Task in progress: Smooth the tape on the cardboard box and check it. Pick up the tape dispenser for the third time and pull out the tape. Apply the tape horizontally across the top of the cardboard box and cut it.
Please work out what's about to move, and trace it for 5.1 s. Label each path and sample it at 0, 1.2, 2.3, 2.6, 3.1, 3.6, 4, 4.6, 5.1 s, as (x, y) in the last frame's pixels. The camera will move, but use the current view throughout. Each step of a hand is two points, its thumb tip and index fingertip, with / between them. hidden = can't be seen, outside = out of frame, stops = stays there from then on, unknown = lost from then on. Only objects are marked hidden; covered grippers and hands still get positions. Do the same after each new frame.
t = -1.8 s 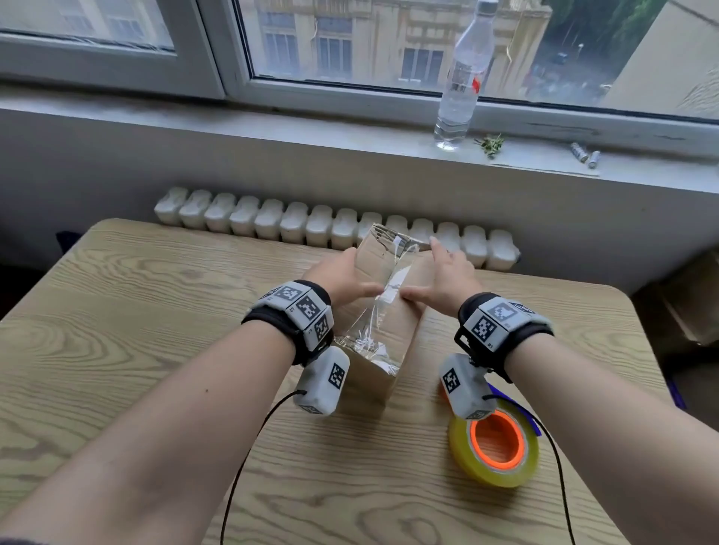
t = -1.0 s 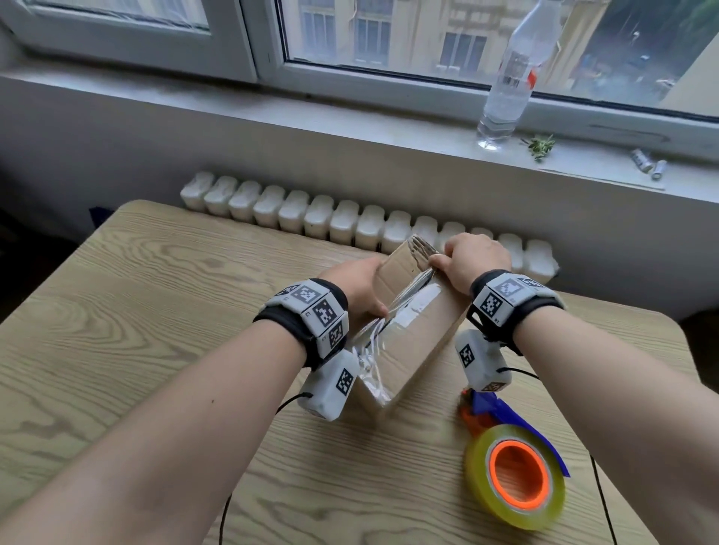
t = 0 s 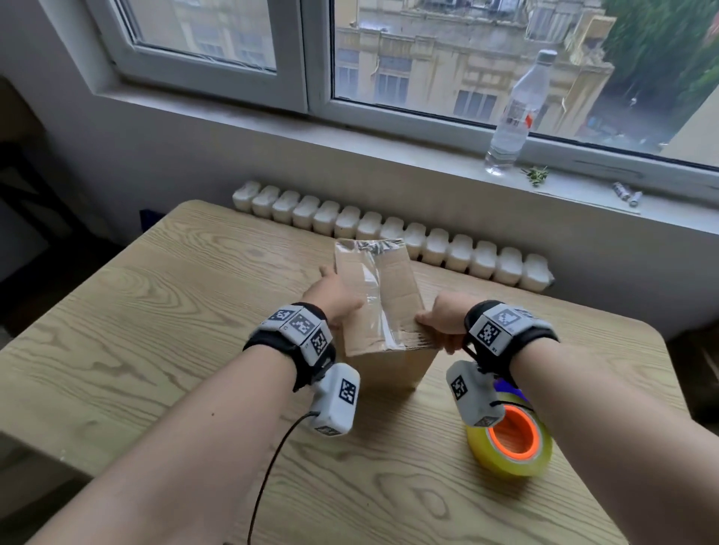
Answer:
cardboard box: (384, 312) (391, 319) (391, 338) stops
blue and orange tape dispenser with tape roll: (511, 433) (511, 433) (501, 425) (506, 419) (554, 387) (559, 334) (526, 325) (483, 322) (477, 340)
left hand: (357, 303)/(327, 276) (370, 293)/(356, 268) (487, 363)/(477, 361) (489, 354)/(481, 347) (509, 302)/(490, 318) (484, 262)/(491, 287) (447, 280)/(450, 286) (329, 295)/(327, 305) (325, 326)/(304, 339)
right hand: (418, 310)/(440, 339) (437, 299)/(440, 318) (507, 420)/(511, 405) (515, 406)/(521, 397) (562, 381)/(563, 361) (567, 337)/(570, 296) (527, 329)/(531, 290) (500, 328)/(449, 265) (477, 343)/(428, 287)

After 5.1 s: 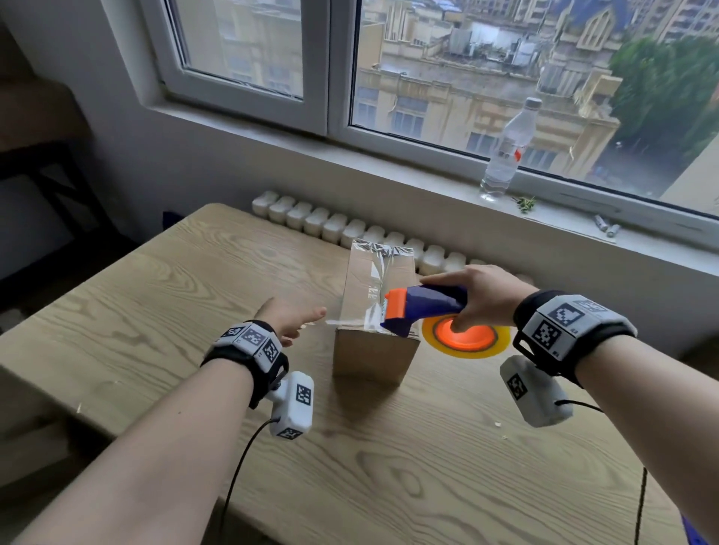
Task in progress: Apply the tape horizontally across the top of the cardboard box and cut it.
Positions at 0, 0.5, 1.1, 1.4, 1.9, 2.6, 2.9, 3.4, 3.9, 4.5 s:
cardboard box: (375, 315) (375, 315) (375, 315) (375, 315) (375, 315) (375, 315) (375, 315) (380, 320) (388, 317) (393, 316)
blue and orange tape dispenser with tape roll: (453, 323) (455, 335) (460, 336) (458, 335) (455, 333) (456, 338) (454, 344) (454, 347) (461, 341) (506, 345)
left hand: (326, 308)/(306, 319) (330, 311)/(302, 328) (336, 315)/(308, 331) (338, 314)/(308, 330) (338, 316)/(324, 341) (333, 325)/(330, 350) (323, 332)/(319, 350) (355, 325)/(339, 324) (368, 319)/(343, 330) (368, 319)/(348, 331)
right hand: (452, 325)/(415, 277) (438, 336)/(416, 290) (444, 336)/(422, 291) (442, 334)/(419, 292) (443, 335)/(417, 294) (441, 336)/(414, 296) (440, 341)/(414, 298) (439, 343)/(413, 303) (456, 339)/(421, 300) (515, 347)/(466, 301)

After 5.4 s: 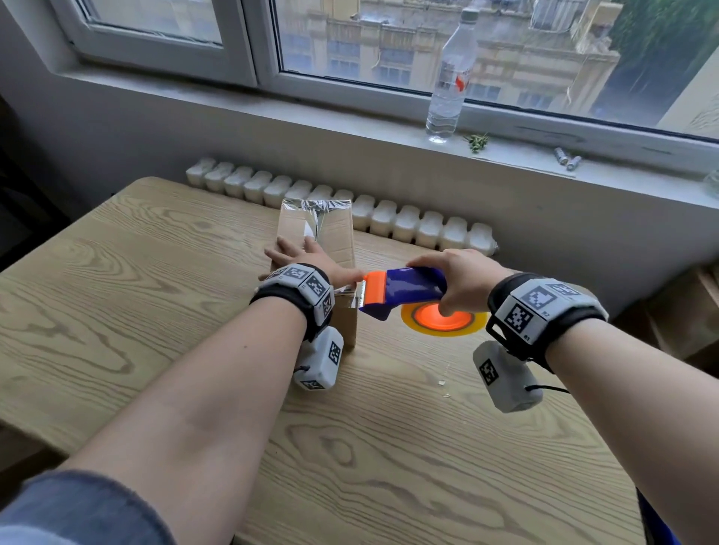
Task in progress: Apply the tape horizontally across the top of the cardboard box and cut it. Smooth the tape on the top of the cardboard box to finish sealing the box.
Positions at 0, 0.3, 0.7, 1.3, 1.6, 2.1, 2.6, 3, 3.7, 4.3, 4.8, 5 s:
cardboard box: (324, 264) (324, 263) (324, 267) (325, 269) (325, 270) (324, 269) (322, 272) (320, 275) (311, 280) (310, 275) stops
blue and orange tape dispenser with tape roll: (430, 301) (449, 296) (478, 308) (418, 312) (412, 317) (405, 338) (397, 355) (266, 332) stops
left hand: (366, 275)/(305, 235) (362, 276)/(307, 235) (358, 279)/(308, 237) (366, 293)/(309, 243) (362, 291)/(310, 243) (364, 293)/(333, 238) (364, 290)/(328, 248) (347, 283)/(329, 255) (291, 294)/(285, 261) (293, 301)/(278, 278) (275, 310)/(283, 264) (271, 310)/(282, 264)
right hand: (445, 306)/(405, 266) (458, 311)/(421, 272) (482, 321)/(441, 285) (420, 307)/(393, 289) (425, 307)/(409, 310) (429, 333)/(422, 334) (422, 347)/(421, 338) (407, 299)/(392, 275) (303, 296)/(317, 256) (295, 312)/(323, 262) (348, 307)/(324, 243) (353, 303)/(326, 244)

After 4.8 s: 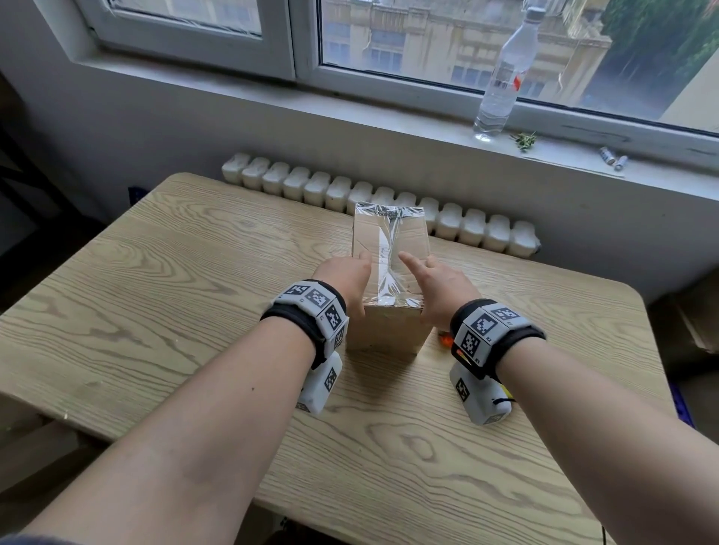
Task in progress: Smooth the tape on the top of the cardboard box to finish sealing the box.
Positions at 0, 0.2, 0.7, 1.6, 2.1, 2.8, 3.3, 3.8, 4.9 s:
cardboard box: (390, 279) (390, 278) (390, 282) (390, 280) (389, 279) (389, 271) (392, 271) (394, 273) (382, 227)
left hand: (359, 315)/(361, 268) (355, 315)/(360, 269) (334, 320)/(359, 259) (355, 317)/(364, 265) (346, 314)/(368, 258) (363, 257)/(358, 233) (391, 264)/(374, 198) (395, 230)/(378, 204) (337, 210)/(336, 187)
right hand: (429, 311)/(401, 248) (434, 307)/(403, 248) (447, 330)/(417, 260) (423, 322)/(423, 272) (429, 298)/(424, 279) (409, 270)/(425, 242) (390, 268)/(414, 272) (392, 270)/(413, 271) (423, 235)/(433, 207)

